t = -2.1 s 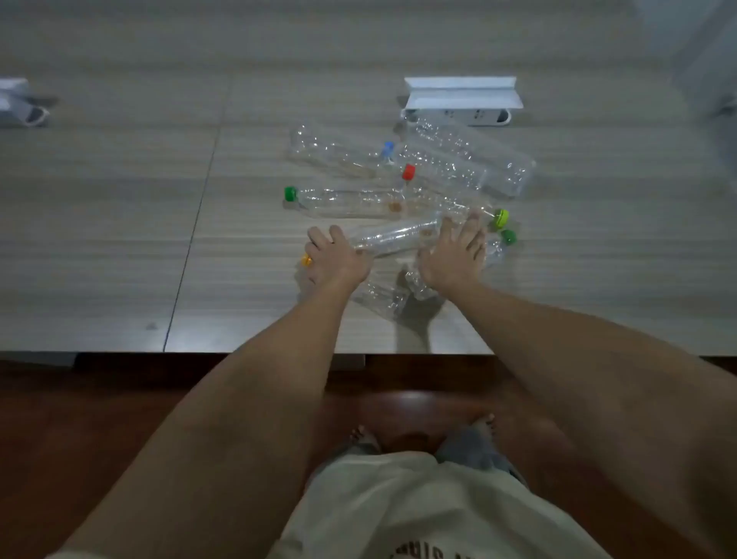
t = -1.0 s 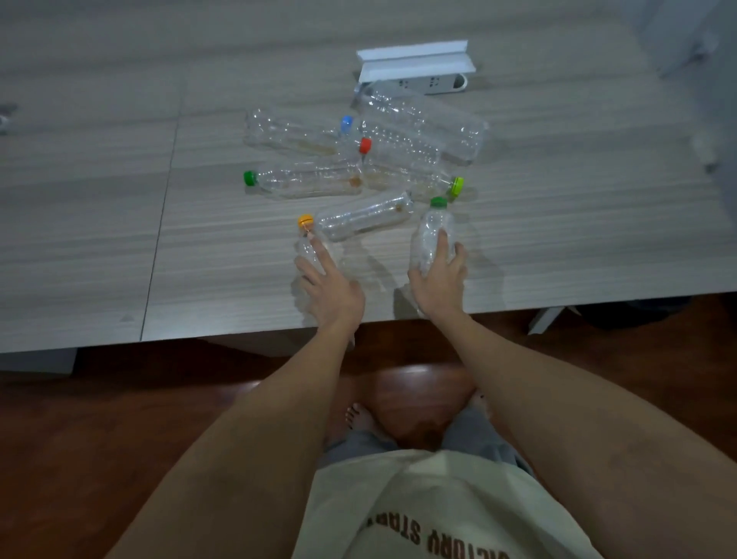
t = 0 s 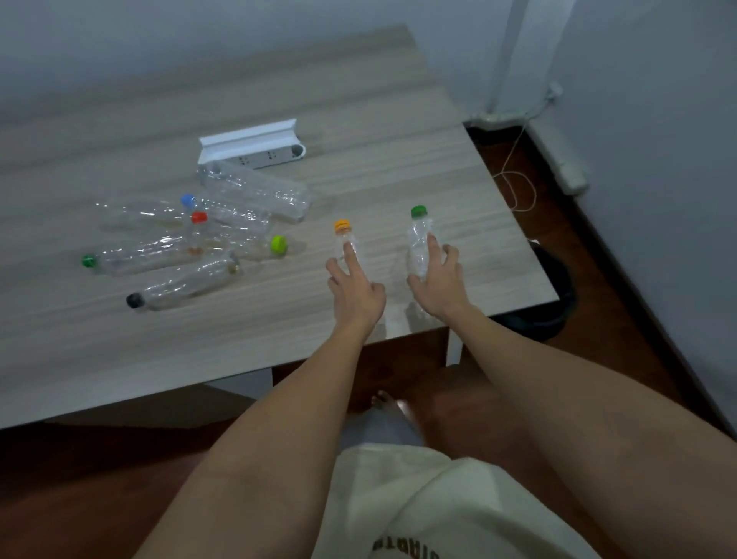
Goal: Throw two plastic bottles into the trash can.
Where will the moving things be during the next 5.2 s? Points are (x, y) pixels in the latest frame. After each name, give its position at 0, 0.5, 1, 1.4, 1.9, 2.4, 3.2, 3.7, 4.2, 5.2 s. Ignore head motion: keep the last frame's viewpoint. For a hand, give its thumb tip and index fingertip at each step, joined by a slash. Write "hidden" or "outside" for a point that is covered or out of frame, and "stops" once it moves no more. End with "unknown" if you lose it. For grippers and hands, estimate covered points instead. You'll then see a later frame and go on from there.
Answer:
clear bottle with orange cap: (354, 273) (420, 230) (502, 202) (574, 187) (548, 244) (512, 287) (560, 266) (609, 245) hidden hidden
small clear bottle with green cap: (421, 259) (476, 223) (542, 188) (595, 187) (580, 246) (539, 280) (582, 263) (626, 246) hidden hidden
left hand: (374, 286)/(346, 246) (432, 243)/(408, 205) (515, 212)/(485, 182) (587, 199)/(560, 167) (566, 248)/(540, 227) (527, 291)/(507, 273) (576, 212)/(552, 205) (579, 204)/(549, 194) (497, 230)/(468, 215) (291, 243)/(264, 225)
right hand: (409, 275)/(434, 235) (464, 238)/(484, 202) (530, 209)/(540, 168) (591, 200)/(593, 168) (581, 251)/(585, 225) (540, 287)/(543, 268) (591, 220)/(590, 204) (596, 197)/(594, 176) (525, 225)/(525, 201) (337, 232)/(336, 208)

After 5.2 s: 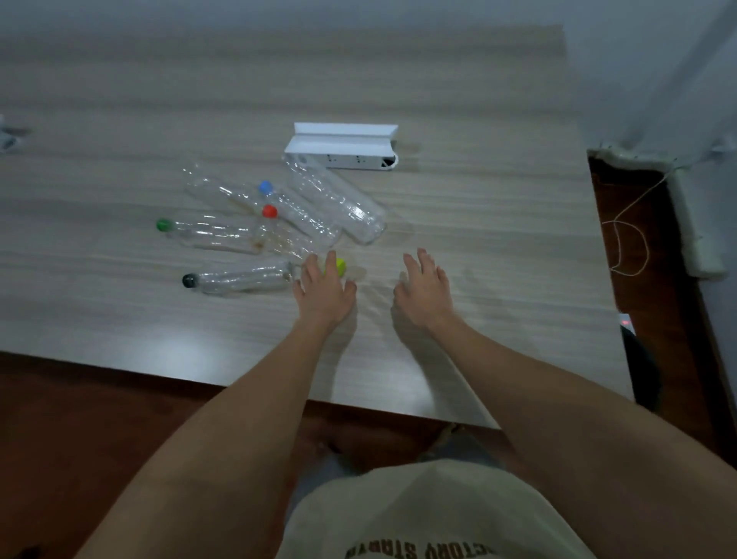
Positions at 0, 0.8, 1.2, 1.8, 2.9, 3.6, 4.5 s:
clear bottle with black cap: (242, 278) (253, 284) (250, 285) (275, 324) (360, 344) (450, 321) (626, 331)
clear bottle with lime cap: (302, 248) (307, 249) (305, 265) (300, 316) (420, 350) (506, 327) (671, 324)
left hand: (349, 280)/(328, 251) (242, 286)/(244, 253) (239, 289)/(242, 257) (260, 303)/(241, 270) (365, 331)/(339, 295) (481, 298)/(455, 265) (732, 309)/(685, 276)
right hand: (401, 283)/(408, 253) (281, 270)/(294, 237) (284, 280)/(299, 248) (261, 308)/(287, 273) (400, 350)/(432, 316) (504, 315)/(537, 284) (730, 317)/outside

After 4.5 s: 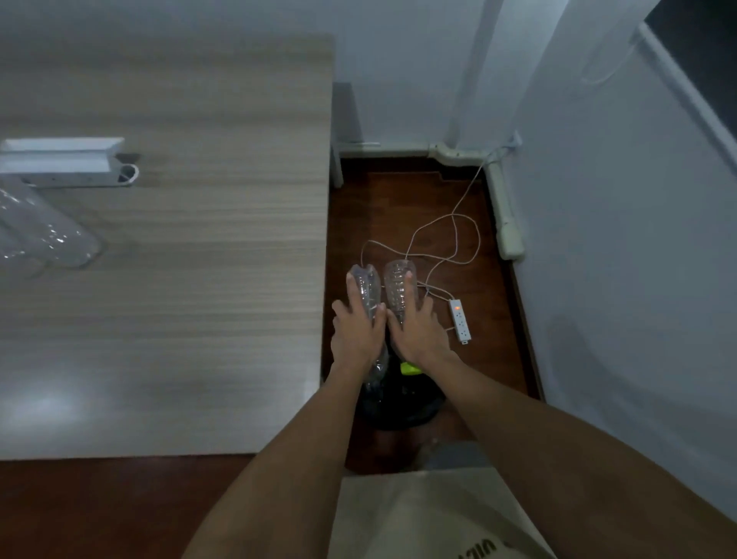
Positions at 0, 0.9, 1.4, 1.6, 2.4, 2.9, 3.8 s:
clear bottle with black cap: (371, 326) (381, 372) (379, 361) (380, 366) (380, 366) hidden hidden
clear bottle with lime cap: (405, 315) (411, 362) (399, 363) (397, 369) (397, 369) (397, 369) hidden
left hand: (382, 302)/(348, 275) (398, 346)/(376, 328) (392, 347)/(375, 329) (393, 339)/(379, 325) (377, 319)/(358, 291) (238, 330)/(229, 298) (56, 342)/(50, 312)
right hand: (386, 309)/(411, 273) (404, 351)/(419, 326) (396, 354)/(410, 332) (399, 343)/(412, 322) (400, 327)/(417, 295) (258, 339)/(288, 307) (88, 342)/(126, 307)

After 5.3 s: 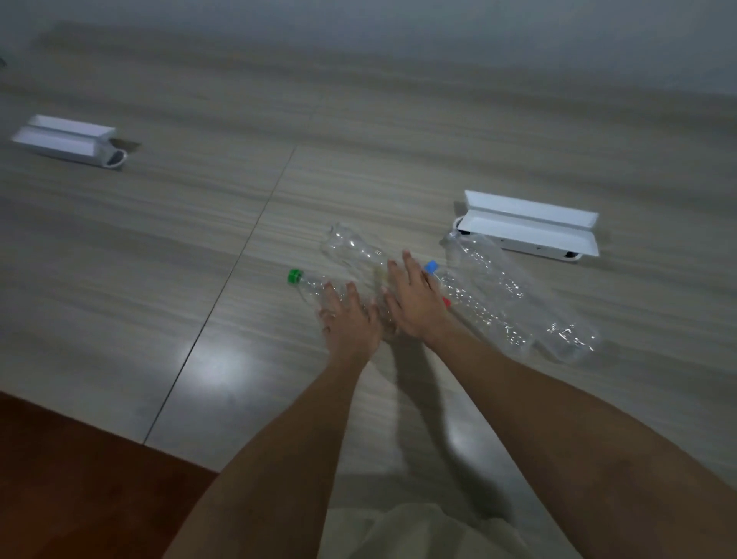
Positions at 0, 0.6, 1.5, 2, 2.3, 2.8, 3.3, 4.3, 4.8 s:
clear bottle with green cap and brown stain: (341, 302) (330, 296) (422, 400) (528, 489) (579, 472) (692, 506) outside outside outside
clear bottle with red cap: (383, 267) (374, 295) (486, 419) (581, 504) (632, 494) outside outside outside outside
left hand: (372, 301)/(349, 284) (351, 310)/(319, 269) (453, 428)/(426, 382) (575, 540)/(557, 483) (633, 513)/(612, 457) outside outside outside outside
right hand: (386, 287)/(394, 260) (349, 300)/(377, 258) (476, 448)/(526, 404) (595, 553)/(657, 514) (659, 532)/(715, 495) outside outside outside outside

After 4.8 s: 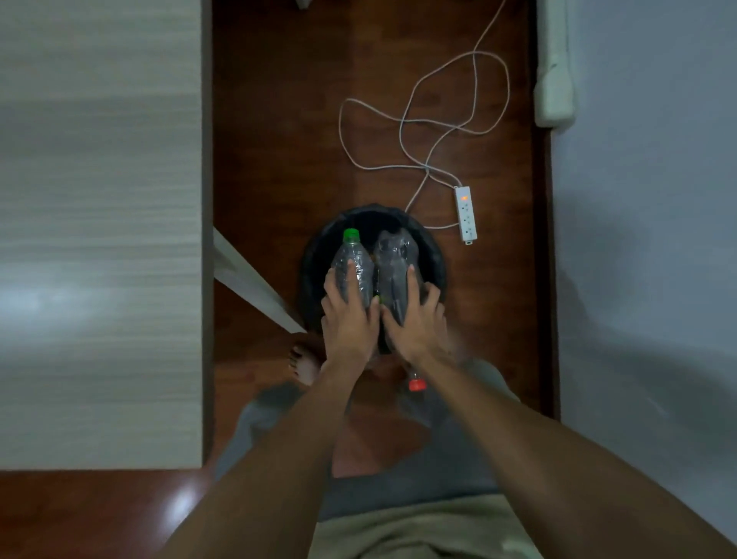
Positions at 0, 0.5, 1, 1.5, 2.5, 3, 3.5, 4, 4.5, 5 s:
clear bottle with red cap: (402, 302) (383, 284) (384, 301) (384, 301) (384, 301) hidden hidden hidden hidden hidden
left hand: (375, 299)/(350, 263) (367, 278)/(345, 252) (354, 270)/(314, 216) (208, 281)/(143, 202) outside outside outside outside outside outside
right hand: (382, 305)/(415, 266) (371, 283)/(398, 254) (371, 287)/(404, 232) (260, 293)/(300, 212) outside outside outside outside outside outside

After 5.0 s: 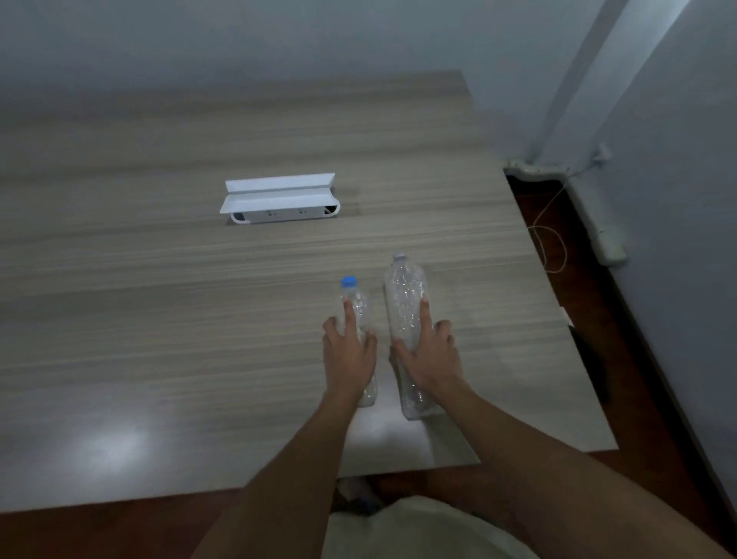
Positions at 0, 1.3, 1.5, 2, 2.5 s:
small clear bottle with blue cap: (358, 339) (556, 337) (578, 336) (595, 362) (545, 370)
large clear bottle with white cap: (411, 335) (591, 320) (612, 328) (625, 359) (568, 369)
left hand: (373, 332)/(345, 299) (595, 320)/(567, 293) (622, 318)/(594, 290) (633, 341)/(607, 319) (573, 354)/(552, 338)
right hand: (395, 336)/(428, 296) (610, 317)/(636, 281) (637, 323)/(656, 288) (647, 351)/(656, 319) (580, 364)/(591, 338)

